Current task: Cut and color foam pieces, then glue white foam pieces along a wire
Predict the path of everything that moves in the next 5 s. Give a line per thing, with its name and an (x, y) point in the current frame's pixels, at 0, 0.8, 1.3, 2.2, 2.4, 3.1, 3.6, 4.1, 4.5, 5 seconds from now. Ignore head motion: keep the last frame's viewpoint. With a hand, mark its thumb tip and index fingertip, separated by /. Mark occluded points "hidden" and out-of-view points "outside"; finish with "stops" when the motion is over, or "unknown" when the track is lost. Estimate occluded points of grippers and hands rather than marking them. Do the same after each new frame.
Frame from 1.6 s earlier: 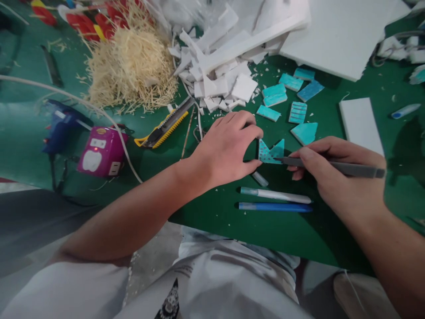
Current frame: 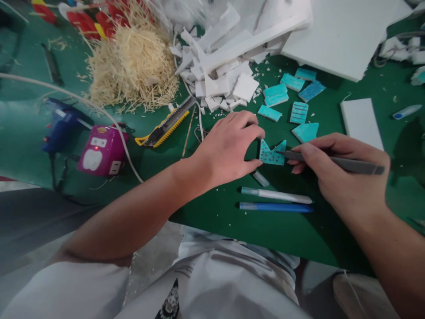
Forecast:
gray marker pen: (330, 162) (335, 158) (331, 158) (342, 156) (342, 156) (340, 156) (339, 157) (336, 157) (343, 157) (341, 157)
right hand: (297, 142)/(295, 154) (299, 142)/(300, 149) (297, 142)/(297, 150) (307, 138)/(306, 144) (305, 137)/(305, 145) (305, 140)/(306, 145) (303, 140)/(304, 148) (301, 140)/(302, 148) (307, 140)/(306, 148) (306, 141)/(305, 148)

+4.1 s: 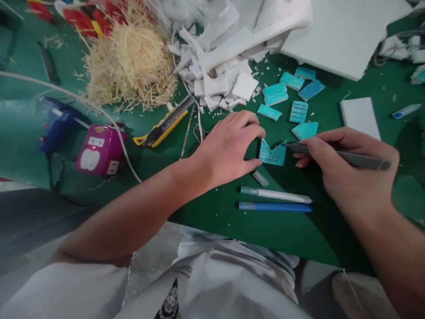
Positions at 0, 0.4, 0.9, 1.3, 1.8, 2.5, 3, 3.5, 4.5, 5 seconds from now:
gray marker pen: (337, 155) (345, 155) (342, 156) (341, 158) (339, 159) (340, 160) (342, 160) (341, 161) (335, 161) (345, 162)

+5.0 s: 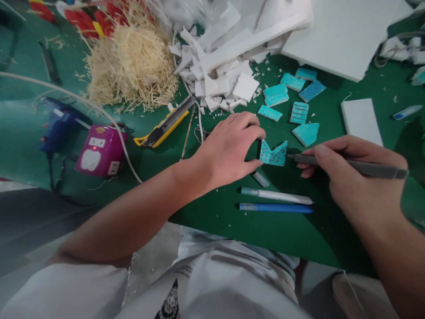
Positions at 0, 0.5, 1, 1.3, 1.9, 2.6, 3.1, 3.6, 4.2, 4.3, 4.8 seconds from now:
gray marker pen: (347, 165) (343, 166) (346, 169) (344, 168) (345, 172) (342, 174) (337, 171) (330, 169) (330, 166) (329, 166) (334, 171)
right hand: (308, 145)/(303, 155) (305, 147)/(302, 153) (309, 149)/(302, 157) (308, 148)/(301, 158) (304, 152)/(301, 162) (302, 152)/(299, 163) (297, 155)/(297, 167) (293, 154)/(295, 164) (292, 151)/(292, 160) (293, 151)/(293, 160) (295, 153)/(295, 163)

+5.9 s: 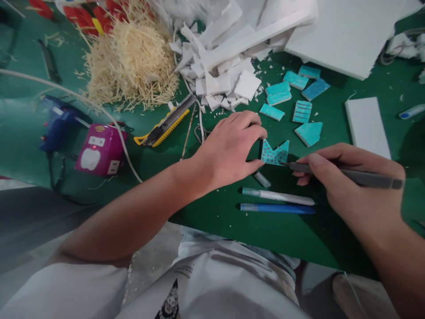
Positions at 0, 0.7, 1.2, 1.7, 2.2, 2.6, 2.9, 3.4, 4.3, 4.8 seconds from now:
gray marker pen: (343, 175) (350, 166) (345, 163) (342, 163) (371, 162) (391, 166) (400, 171) (424, 188) outside (372, 123)
translucent gray marker cap: (263, 180) (263, 180) (263, 180) (263, 180) (263, 180) (266, 184) (268, 187) (281, 154) (268, 167) (267, 180)
left hand: (254, 157)/(262, 141) (253, 158)/(261, 142) (254, 159)/(260, 142) (253, 158)/(261, 141) (255, 155)/(265, 136) (262, 185)/(256, 185) (272, 183)/(265, 185) (279, 156)/(289, 155) (275, 166)/(285, 161) (264, 162)/(275, 128)
right hand: (300, 153)/(299, 163) (308, 147)/(307, 153) (305, 146)/(304, 152) (303, 146)/(303, 151) (324, 135)/(324, 144) (351, 138)/(341, 144) (346, 143)/(336, 148) (369, 156)/(341, 158) outside/(382, 114) (315, 139)/(332, 105)

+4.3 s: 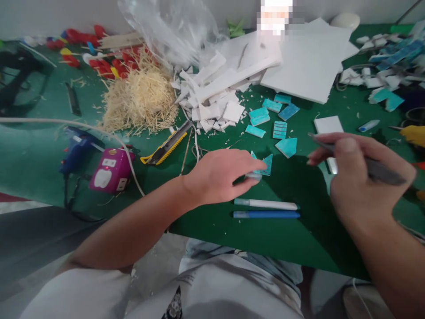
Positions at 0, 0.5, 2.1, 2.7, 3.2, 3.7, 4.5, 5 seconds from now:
gray marker pen: (359, 159) (321, 139) (333, 146) (328, 143) (335, 142) (331, 141) (329, 142) (329, 137)
translucent gray marker cap: (254, 176) (256, 188) stops
left hand: (254, 175)/(262, 171) (250, 172)/(255, 145) unknown
right hand: (338, 137)/(315, 137) (286, 152)/(294, 127) (299, 151)/(306, 125) (299, 147)/(301, 124) (303, 147)/(305, 125) (301, 146)/(301, 126) (306, 151)/(300, 127) (295, 150)/(301, 119)

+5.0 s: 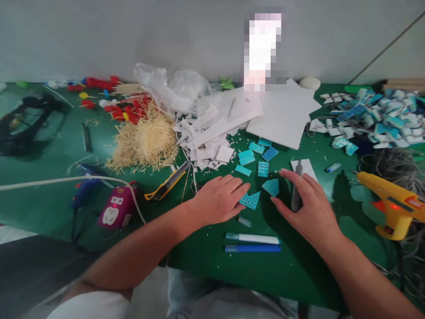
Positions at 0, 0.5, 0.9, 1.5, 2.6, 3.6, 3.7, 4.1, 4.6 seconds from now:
gray marker pen: (297, 186) (296, 185) (294, 183) (298, 184) (303, 206) (305, 220) (304, 222) (256, 224) (257, 230)
translucent gray marker cap: (244, 222) (244, 222) (244, 222) (244, 222) (254, 198) (263, 213) (261, 216) (234, 221) (238, 223)
left hand: (241, 202)/(247, 186) (252, 206)/(249, 176) (236, 198)/(250, 182) (246, 200)/(253, 179) (259, 205)/(261, 201) (288, 229)/(264, 219) (286, 230)/(264, 219) (241, 227)/(240, 226) (245, 201)/(250, 181)
right hand: (274, 192)/(275, 170) (273, 193)/(274, 170) (272, 196)/(273, 172) (275, 198)/(275, 175) (314, 197)/(298, 207) (302, 220)/(275, 221) (302, 223)/(274, 226) (289, 195)/(287, 185) (272, 200)/(264, 182)

